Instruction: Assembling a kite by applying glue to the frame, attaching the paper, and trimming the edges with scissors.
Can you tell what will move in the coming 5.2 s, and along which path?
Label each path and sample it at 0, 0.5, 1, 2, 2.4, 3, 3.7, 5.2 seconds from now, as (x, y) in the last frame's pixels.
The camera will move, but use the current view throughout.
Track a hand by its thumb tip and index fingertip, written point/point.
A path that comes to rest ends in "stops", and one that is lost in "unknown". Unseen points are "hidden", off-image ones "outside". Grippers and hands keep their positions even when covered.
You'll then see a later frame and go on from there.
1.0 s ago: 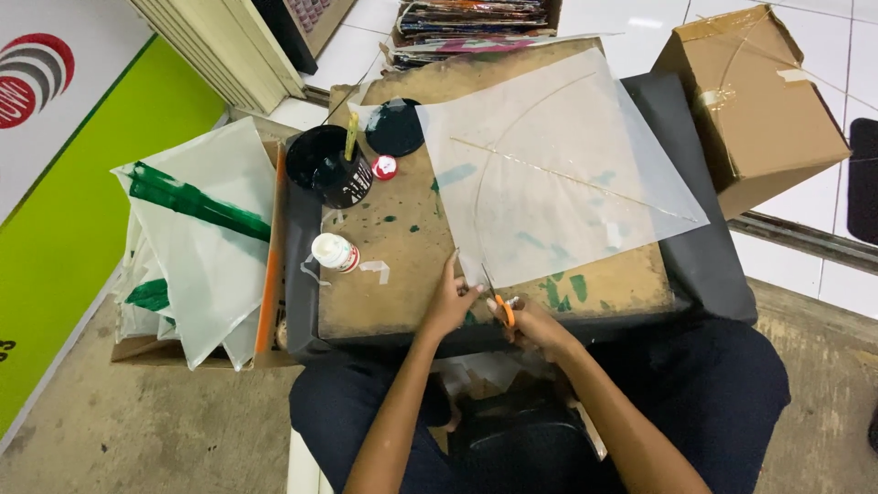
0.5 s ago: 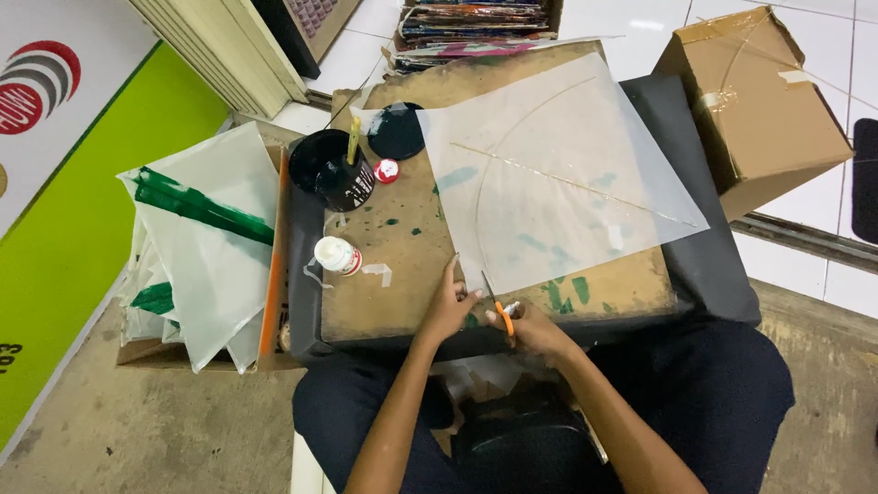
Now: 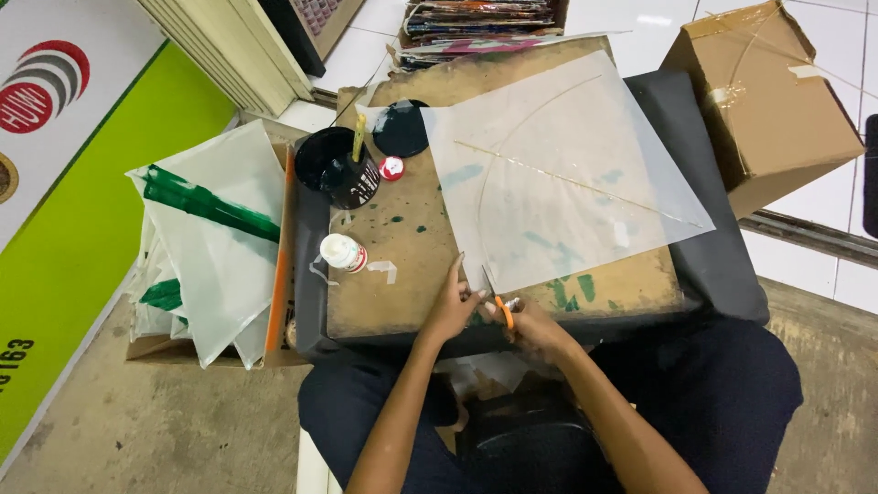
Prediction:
orange-handled scissors: (499, 303) (497, 302) (495, 301) (492, 301) (509, 315) (545, 241) (541, 221) (540, 292)
left hand: (481, 291)/(461, 255) (485, 292)/(464, 255) (481, 295)/(462, 256) (453, 273)/(441, 259) (464, 287)/(443, 257) (474, 285)/(445, 257) (472, 279)/(440, 255) (494, 286)/(464, 257)
right hand: (479, 304)/(503, 327) (481, 306)/(501, 326) (477, 305)/(502, 331) (481, 313)/(499, 327) (497, 321)/(519, 342) (518, 267)/(551, 217) (518, 238)/(548, 196) (516, 291)/(548, 315)

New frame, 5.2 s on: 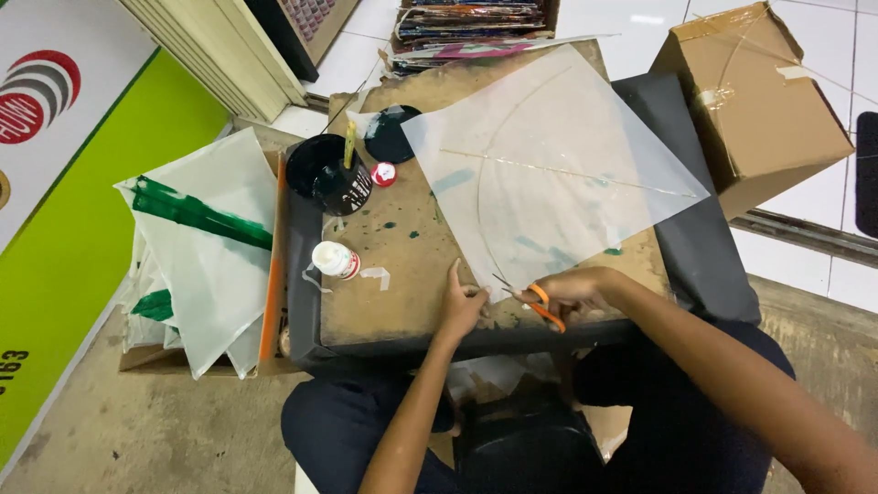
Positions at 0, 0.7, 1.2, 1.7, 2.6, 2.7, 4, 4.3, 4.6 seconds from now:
orange-handled scissors: (531, 298) (521, 294) (509, 290) (509, 300) (506, 298) (504, 297) (497, 292) stops
right hand: (507, 297)/(539, 320) (496, 284)/(526, 305) (499, 300)/(519, 309) (513, 315)/(521, 329) (503, 315)/(514, 327) (503, 316)/(514, 328) (496, 310)/(501, 319) stops

